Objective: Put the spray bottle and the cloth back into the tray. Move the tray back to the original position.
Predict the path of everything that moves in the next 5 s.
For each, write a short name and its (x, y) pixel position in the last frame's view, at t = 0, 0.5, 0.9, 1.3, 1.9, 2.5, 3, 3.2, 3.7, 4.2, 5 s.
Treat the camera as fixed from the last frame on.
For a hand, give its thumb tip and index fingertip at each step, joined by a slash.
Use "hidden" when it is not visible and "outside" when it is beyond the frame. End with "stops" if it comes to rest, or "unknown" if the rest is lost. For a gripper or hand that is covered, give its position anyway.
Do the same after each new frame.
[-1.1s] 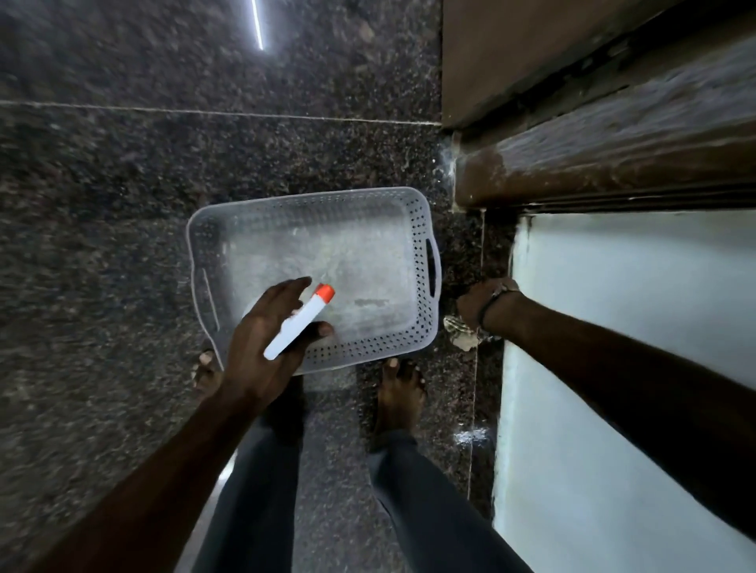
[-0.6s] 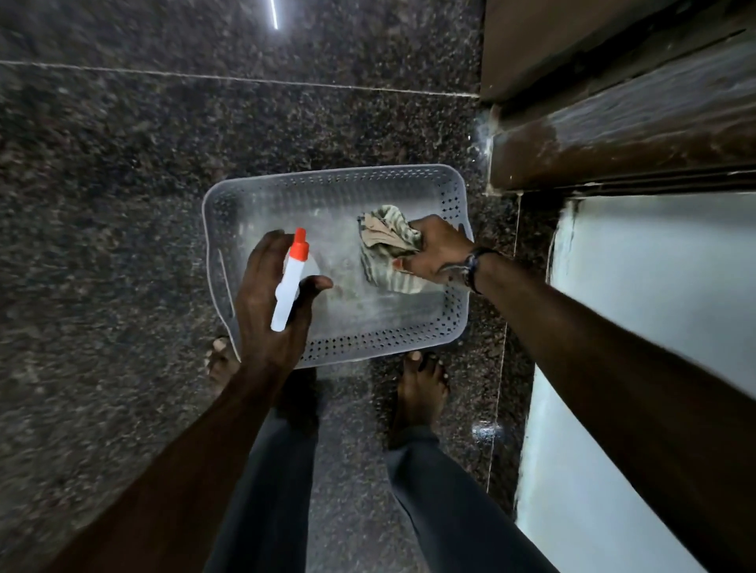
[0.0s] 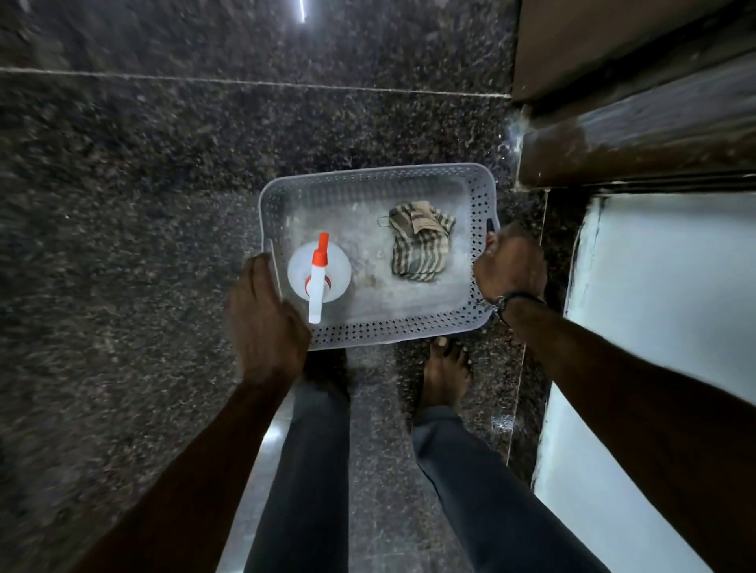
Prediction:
grey perforated plastic tray: (378, 255) (376, 255) (383, 259) hidden hidden hidden hidden hidden hidden hidden outside
left hand: (288, 310)/(259, 257) (256, 254)/(272, 265) (246, 260)/(266, 270) unknown
right hand: (492, 244)/(496, 234) (499, 215)/(506, 230) (523, 208)/(518, 219) unknown

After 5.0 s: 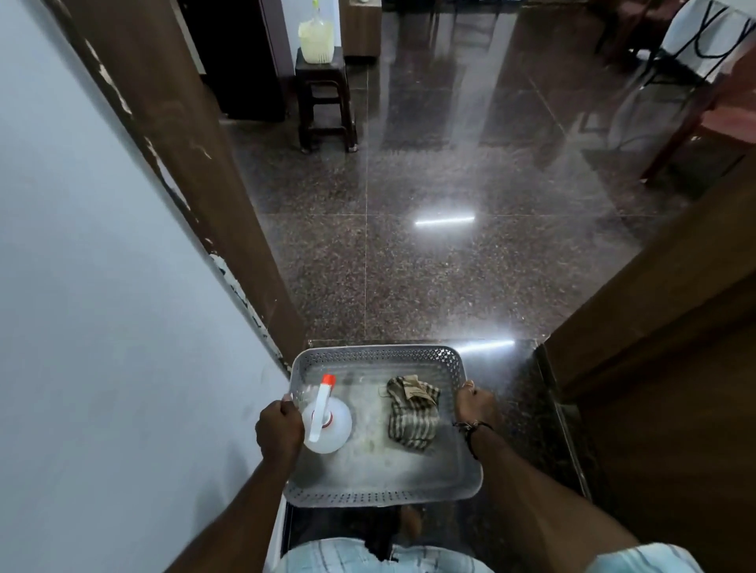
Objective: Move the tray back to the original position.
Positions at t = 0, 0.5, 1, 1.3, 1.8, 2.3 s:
grey perforated plastic tray: (382, 425) (367, 329) (357, 342) (355, 355) (356, 358) (354, 347)
left hand: (283, 398)/(292, 418) (301, 309)/(305, 320) (312, 334)/(318, 338) (318, 347)/(320, 355) (323, 348)/(322, 358) (325, 332)/(311, 336)
right hand: (469, 383)/(463, 403) (436, 310)/(431, 325) (405, 331)/(401, 339) (396, 344)/(393, 353) (395, 349)/(392, 354) (382, 336)/(395, 331)

